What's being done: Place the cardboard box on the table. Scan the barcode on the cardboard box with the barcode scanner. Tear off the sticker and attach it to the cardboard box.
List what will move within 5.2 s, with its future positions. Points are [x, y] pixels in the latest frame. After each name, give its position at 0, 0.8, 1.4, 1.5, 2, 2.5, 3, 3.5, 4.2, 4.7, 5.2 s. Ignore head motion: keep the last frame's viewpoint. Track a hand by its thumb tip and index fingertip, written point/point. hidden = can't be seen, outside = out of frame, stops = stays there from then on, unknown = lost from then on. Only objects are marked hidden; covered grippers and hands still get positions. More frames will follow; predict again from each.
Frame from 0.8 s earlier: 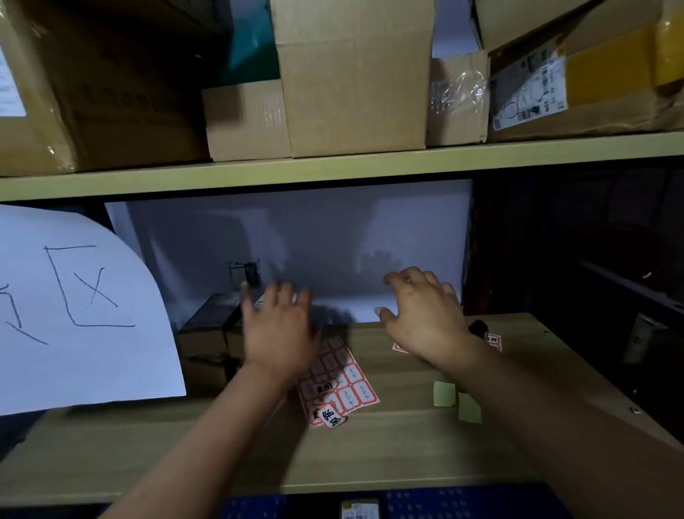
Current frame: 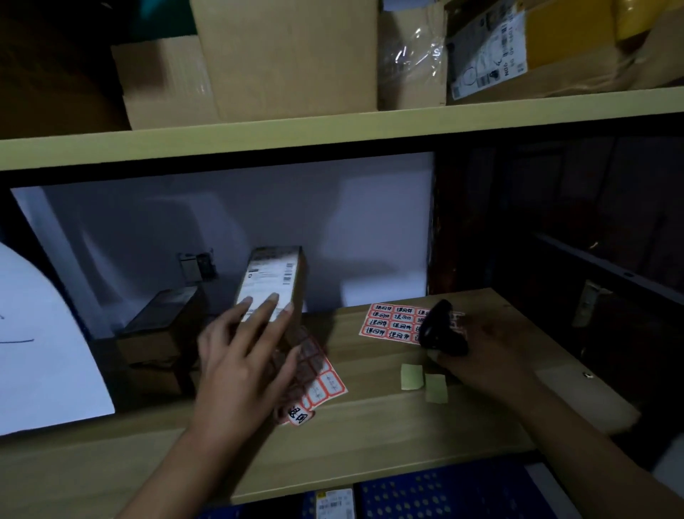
small cardboard box with white shipping label: [271, 291] [376, 288] [372, 291] [373, 292] [363, 288] [295, 297] [265, 306] [211, 334] [241, 343] [299, 332] [288, 323]
black handheld barcode scanner: [441, 330] [485, 297] [476, 294] [476, 296] [468, 294] [427, 330] [418, 335] [374, 348] stops
red-bordered sticker with black handwriting: [298, 414] [298, 414] [298, 414] [298, 414] [298, 414] [298, 414] [298, 414] [293, 412] [310, 346] [292, 349] [280, 336]
left hand: [292, 352]/[284, 308] [371, 362]/[394, 319] [367, 366]/[389, 321] [368, 367]/[390, 323] [356, 352]/[381, 318] [308, 354]/[312, 320] [280, 373]/[285, 339] [239, 399]/[234, 367] [270, 411]/[265, 375] [324, 398]/[326, 367] [315, 383]/[306, 350]
right hand: [430, 351]/[451, 328] [471, 274]/[441, 296] [454, 267]/[421, 291] [456, 268]/[426, 295] [449, 281]/[439, 306] [429, 350]/[436, 315] [423, 354]/[432, 324] [296, 411]/[286, 398] [320, 344]/[321, 340] [305, 344]/[295, 318] [278, 335]/[327, 273]

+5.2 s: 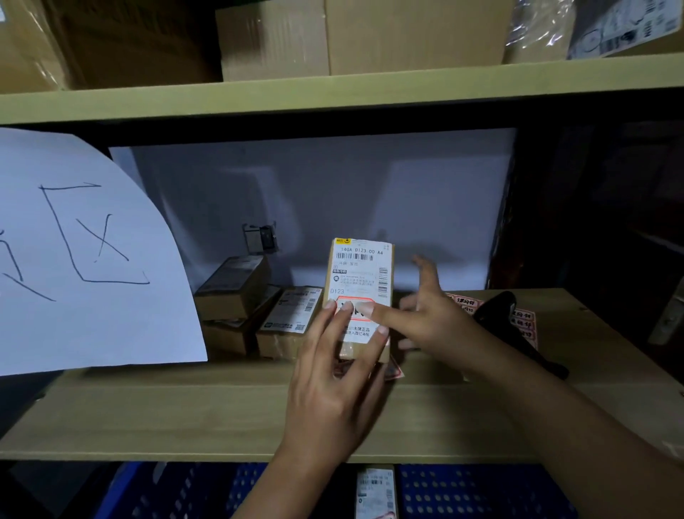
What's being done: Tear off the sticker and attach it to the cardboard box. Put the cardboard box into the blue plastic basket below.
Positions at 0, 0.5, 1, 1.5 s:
small cardboard box with white shipping label: [360, 297] [372, 303] [375, 405] outside
red-bordered sticker with black handwriting: [356, 309] [369, 313] [373, 398] hidden
left hand: [384, 360]/[376, 327] [374, 360]/[355, 314] [388, 489]/[369, 401] outside/[390, 514]
right hand: [355, 307]/[400, 252] [378, 311]/[393, 274] [406, 489]/[395, 400] outside

